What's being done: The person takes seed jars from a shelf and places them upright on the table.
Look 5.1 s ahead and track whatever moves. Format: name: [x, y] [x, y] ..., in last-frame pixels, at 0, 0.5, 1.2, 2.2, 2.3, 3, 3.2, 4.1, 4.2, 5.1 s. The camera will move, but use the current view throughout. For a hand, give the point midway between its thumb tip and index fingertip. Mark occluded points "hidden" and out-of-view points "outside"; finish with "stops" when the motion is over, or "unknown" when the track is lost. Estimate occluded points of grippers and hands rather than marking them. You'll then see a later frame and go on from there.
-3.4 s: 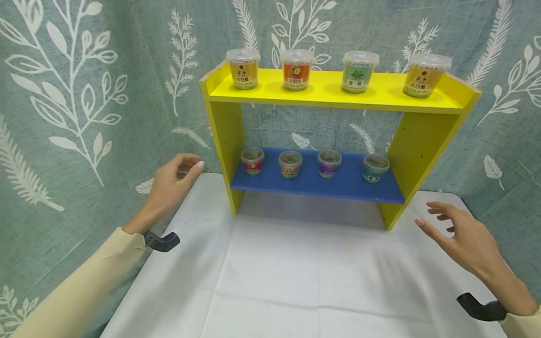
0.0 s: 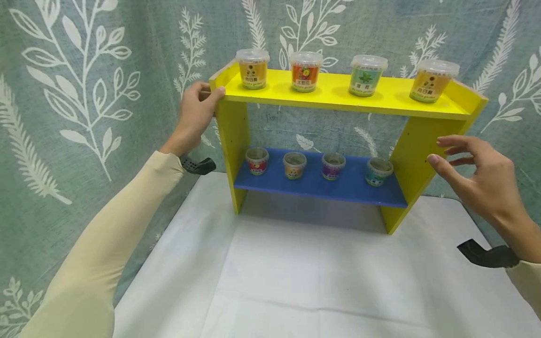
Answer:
yellow-label sunflower seed jar: [433, 81] [433, 81] [433, 81] [431, 81] [431, 81] [433, 80] [434, 79] [437, 85] [438, 88] [442, 110]
right hand: [424, 150] [438, 107] [437, 65] [429, 71] [427, 72] [430, 69] [432, 69] [438, 71] [437, 73] [438, 94]

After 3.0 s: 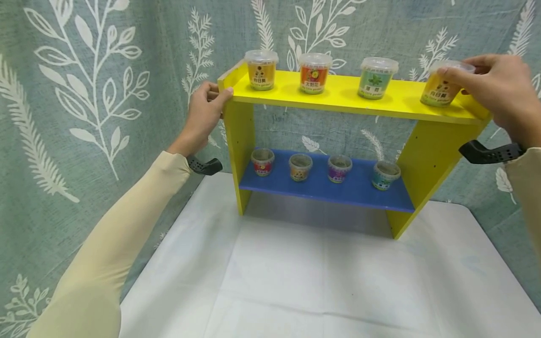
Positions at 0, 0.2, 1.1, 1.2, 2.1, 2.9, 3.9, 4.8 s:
yellow-label sunflower seed jar: [445, 83] [447, 82] [450, 88] [451, 91] [455, 114] [445, 148] [422, 191] [405, 221]
right hand: [442, 72] [445, 71] [451, 74] [450, 76] [451, 98] [443, 136] [416, 185] [398, 215]

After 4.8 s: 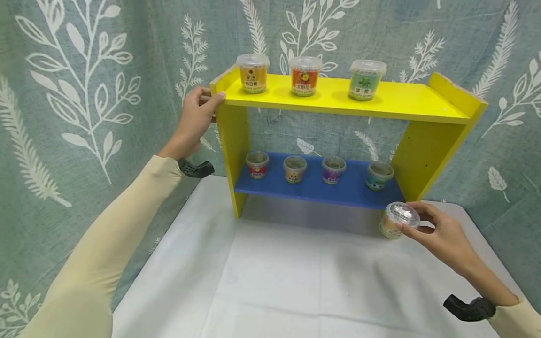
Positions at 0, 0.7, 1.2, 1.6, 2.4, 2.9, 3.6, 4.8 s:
yellow-label sunflower seed jar: [398, 221] [392, 235] [389, 243] [388, 248] [387, 253] stops
right hand: [390, 215] [384, 230] [381, 237] [380, 243] [377, 247] [376, 249] [381, 241] [388, 203]

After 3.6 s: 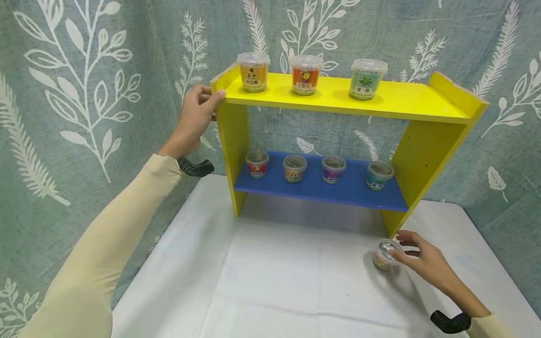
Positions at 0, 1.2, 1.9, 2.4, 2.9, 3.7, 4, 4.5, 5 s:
right hand: [381, 240] [388, 203] [400, 171] [396, 154] [391, 130] [387, 101] [384, 90] [376, 75] [366, 65]

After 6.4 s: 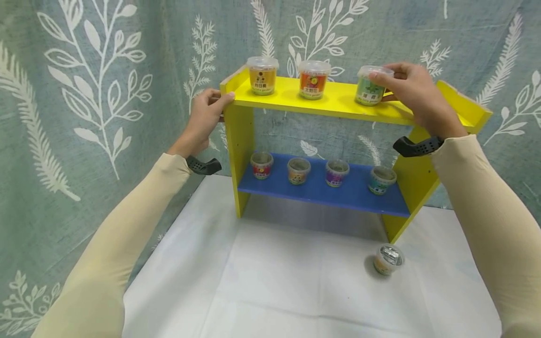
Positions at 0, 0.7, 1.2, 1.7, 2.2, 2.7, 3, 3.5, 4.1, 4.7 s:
green-label mint seed jar: [372, 85] [377, 88] [377, 93] [377, 97] [374, 112] [374, 137] [371, 153] [365, 174] [369, 189] [369, 203]
right hand: [366, 72] [370, 74] [373, 81] [372, 86] [368, 103] [369, 126] [365, 143] [360, 164] [364, 181] [365, 195]

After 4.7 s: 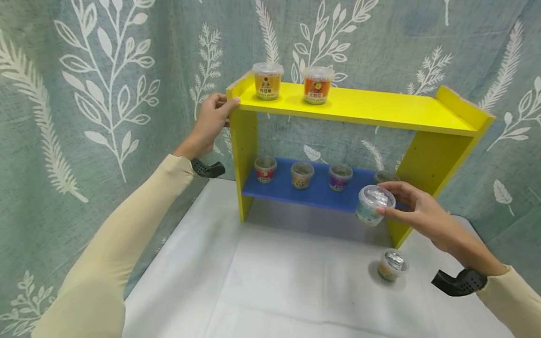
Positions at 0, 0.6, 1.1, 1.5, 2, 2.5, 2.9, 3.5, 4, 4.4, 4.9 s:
green-label mint seed jar: [374, 206] [370, 222] [367, 231] [366, 236] [363, 242] [362, 246] [359, 248] [356, 249] stops
right hand: [369, 198] [363, 214] [361, 225] [359, 231] [355, 238] [352, 241] [349, 243] [347, 245] stops

